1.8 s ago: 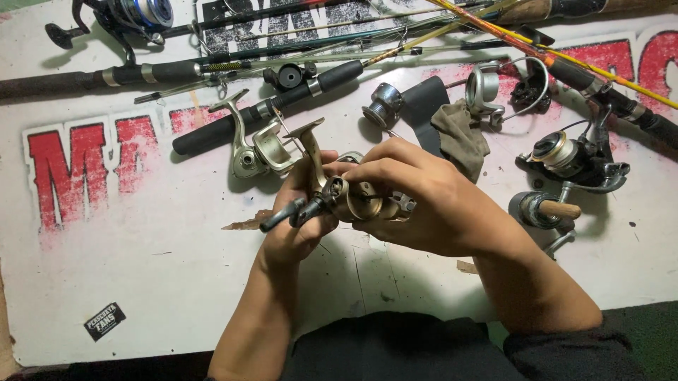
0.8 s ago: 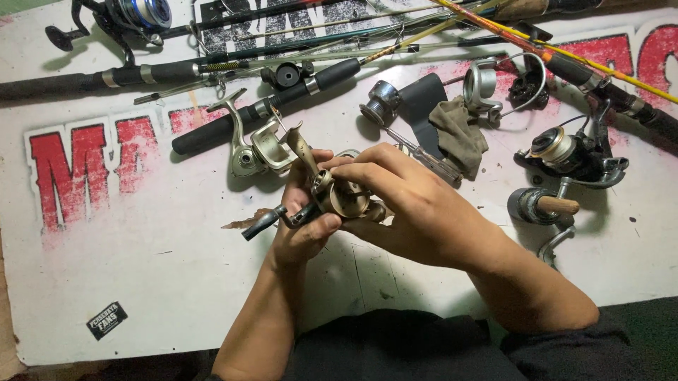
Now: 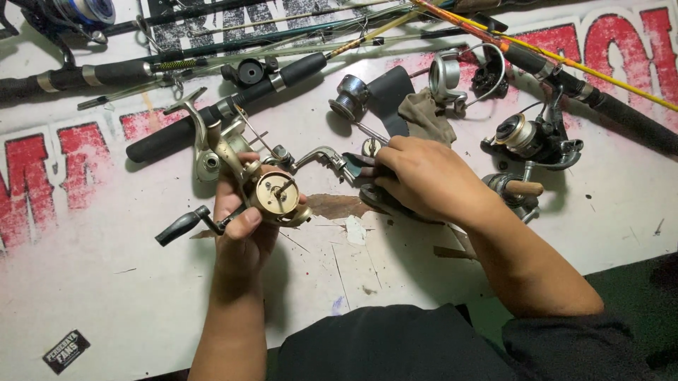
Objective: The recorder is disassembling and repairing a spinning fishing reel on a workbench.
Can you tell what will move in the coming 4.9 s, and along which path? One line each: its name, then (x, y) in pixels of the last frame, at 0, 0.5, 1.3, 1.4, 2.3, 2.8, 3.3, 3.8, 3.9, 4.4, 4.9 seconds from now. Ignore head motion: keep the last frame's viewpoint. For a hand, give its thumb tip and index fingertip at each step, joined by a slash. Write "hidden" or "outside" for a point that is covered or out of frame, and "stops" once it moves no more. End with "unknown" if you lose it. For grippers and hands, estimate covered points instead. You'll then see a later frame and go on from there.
gold spinning reel body with black crank: (266, 193) (280, 205) (284, 201) (283, 201) (293, 210) (303, 210) (306, 206) (305, 205) (304, 204) (303, 205) (312, 205)
folded dark sandpaper with blue backing: (362, 166) (381, 141) (335, 184) (340, 179) (340, 196) (343, 191) (328, 199) (329, 196) (326, 198) (344, 188) (333, 196)
left hand: (255, 214)/(251, 159) (265, 222)/(272, 164) (292, 216)/(277, 165) (291, 219)/(274, 167) (313, 231)/(292, 174) (297, 226)/(305, 171) (305, 225)/(312, 176) (319, 228)/(312, 174) (315, 225)/(309, 174) (275, 212)/(311, 169) (298, 208)/(320, 170)
right hand: (388, 179)/(382, 166) (387, 166)/(389, 141) (336, 196)/(320, 174) (338, 189)/(326, 173) (334, 204)/(321, 188) (341, 199)/(334, 185) (334, 201)/(322, 186) (341, 196)/(328, 183) (336, 201)/(324, 185) (351, 203)/(328, 177) (351, 199)/(330, 189)

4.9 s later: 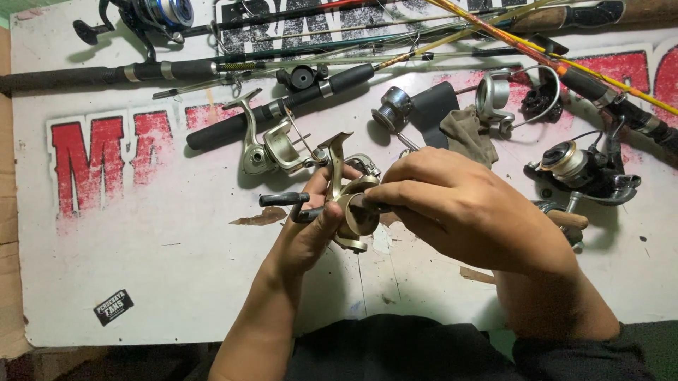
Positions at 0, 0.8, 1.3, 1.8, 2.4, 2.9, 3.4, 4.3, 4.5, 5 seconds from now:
gold spinning reel body with black crank: (347, 208) (343, 206) (340, 204) (343, 204) (339, 204) (340, 203) (332, 201) (350, 213) (350, 216) (342, 218)
folded dark sandpaper with blue backing: (369, 202) (406, 198) (405, 192) (418, 200) (386, 202) (377, 218) (415, 199) (381, 169) (379, 174) (376, 176)
left hand: (335, 209)/(359, 177) (356, 228)/(346, 170) (353, 229)/(336, 169) (364, 235)/(331, 167) (330, 213)/(336, 166) (343, 236)/(326, 166) (328, 231)/(327, 158) (354, 243)/(321, 161) (352, 246)/(326, 167) (351, 251)/(345, 171)
right hand: (386, 207)/(367, 196) (398, 211)/(394, 185) (397, 207)/(390, 178) (399, 213)/(395, 190) (415, 213)/(388, 201) (406, 230)/(377, 224) (424, 223)/(414, 177) (386, 187)/(366, 149) (387, 187)/(380, 151) (390, 188)/(411, 163)

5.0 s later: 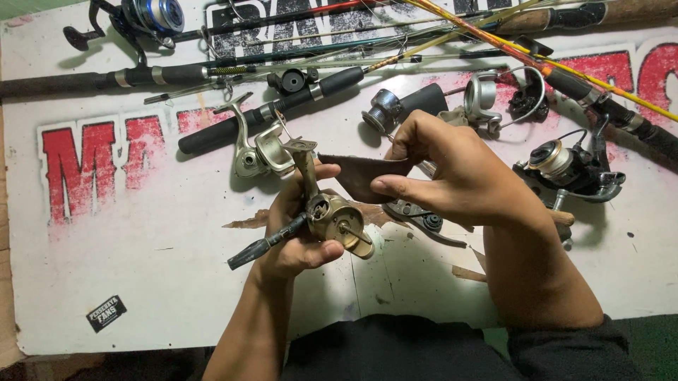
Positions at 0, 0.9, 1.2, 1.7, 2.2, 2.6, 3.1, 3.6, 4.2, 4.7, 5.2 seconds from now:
gold spinning reel body with black crank: (332, 218) (325, 206) (318, 200) (328, 202) (336, 199) (343, 194) (341, 192) (333, 197) (337, 213) (334, 207) (335, 208)
folded dark sandpaper with blue backing: (364, 176) (415, 103) (420, 124) (408, 123) (411, 130) stops
left hand: (340, 250)/(334, 171) (328, 230)/(326, 159) (322, 214)/(315, 160) (339, 227)/(318, 163) (357, 224)/(326, 164) (344, 218)/(336, 161) (349, 225)/(338, 159) (322, 214)/(332, 160) (328, 252)/(343, 166) (360, 252)/(326, 171) (313, 252)/(335, 170)
right hand: (380, 188)/(400, 162) (413, 142)/(420, 136) (429, 158)/(427, 135) (421, 160)/(419, 132) (369, 208)/(366, 194) (370, 210)/(362, 175) (362, 217)/(361, 170) (384, 214)/(367, 166) (358, 239)/(343, 181) (370, 215)/(368, 200) (363, 211)/(366, 203)

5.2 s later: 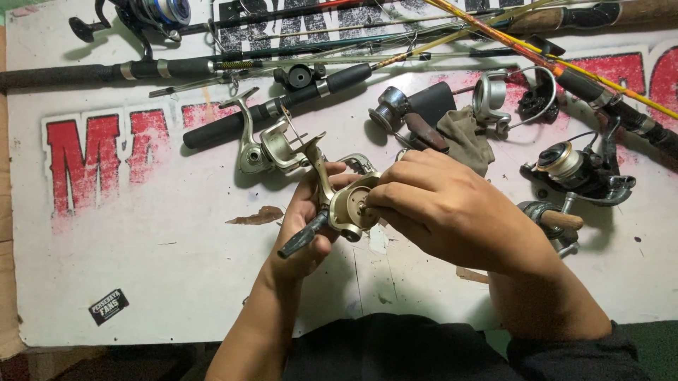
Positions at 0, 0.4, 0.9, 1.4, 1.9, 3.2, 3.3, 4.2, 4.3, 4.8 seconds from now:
gold spinning reel body with black crank: (341, 205) (339, 200) (339, 208) (342, 211) (346, 186) (341, 153) (341, 153) (331, 139) (334, 136) (347, 150)
left hand: (319, 250)/(341, 167) (356, 242)/(329, 163) (349, 236)/(335, 167) (371, 240)/(334, 174) (362, 219)/(336, 166) (304, 135)/(334, 133) (332, 158)/(334, 131) (325, 162)/(311, 117) (337, 169)/(319, 113) (303, 127)/(333, 131)
right hand: (370, 209)/(373, 202) (376, 248)/(358, 164) (384, 237)/(365, 175) (371, 215)/(377, 207) (380, 199)/(373, 169) (367, 176)/(355, 125) (363, 175)/(353, 123) (367, 173)/(364, 149) (372, 170)/(363, 159) (365, 193)/(361, 119)

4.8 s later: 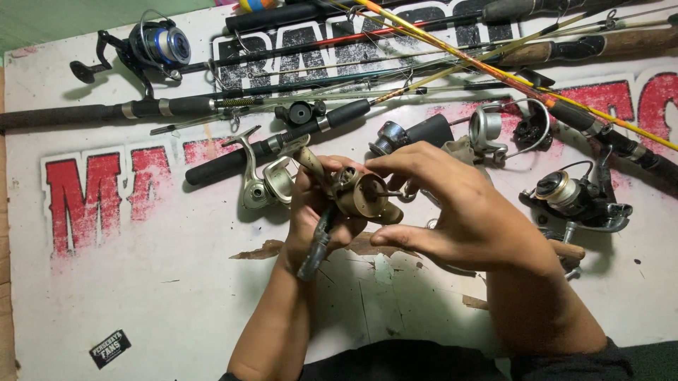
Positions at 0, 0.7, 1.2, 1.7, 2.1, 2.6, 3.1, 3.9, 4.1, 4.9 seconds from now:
gold spinning reel body with black crank: (353, 193) (352, 201) (357, 196) (352, 181) (351, 179) (347, 175) (342, 176) (347, 178) (343, 177) (348, 181)
left hand: (307, 167)/(337, 170) (340, 223)/(346, 170) (361, 227)/(343, 167) (367, 210)/(336, 161) (369, 204)/(336, 157) (372, 203)/(322, 153) (367, 204)/(306, 161) (367, 203)/(317, 157) (364, 201)/(317, 159) (373, 202)/(322, 163)
right hand: (374, 239)/(368, 168) (390, 220)/(376, 171) (388, 219)/(370, 172) (386, 210)/(380, 186) (381, 202)/(382, 185) (383, 187)/(394, 182) (383, 190)/(394, 194) (381, 203)/(389, 197) (382, 194)/(393, 187) (382, 203)/(385, 197)

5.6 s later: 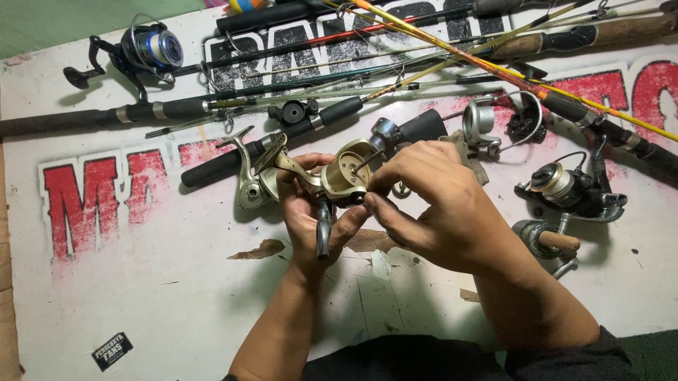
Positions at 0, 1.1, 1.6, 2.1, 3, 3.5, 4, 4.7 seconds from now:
gold spinning reel body with black crank: (338, 178) (337, 195) (344, 202) (328, 184) (331, 196) (350, 206) (332, 200) (338, 198)
folded dark sandpaper with blue backing: hidden hidden hidden (422, 159) (404, 175) (388, 166) (382, 174) (390, 178)
left hand: (358, 207)/(318, 163) (330, 223)/(322, 160) (341, 253)/(341, 166) (340, 211)/(315, 153) (325, 221)/(328, 160) (341, 233)/(341, 172) (330, 223)/(326, 166) (331, 219)/(337, 163)
right hand: (369, 197)/(375, 194) (388, 194)/(381, 165) (362, 229)/(355, 179) (453, 154)/(451, 140) (407, 179)/(398, 142) (383, 169)/(404, 143) (408, 179)/(385, 162) (379, 191)/(380, 173)

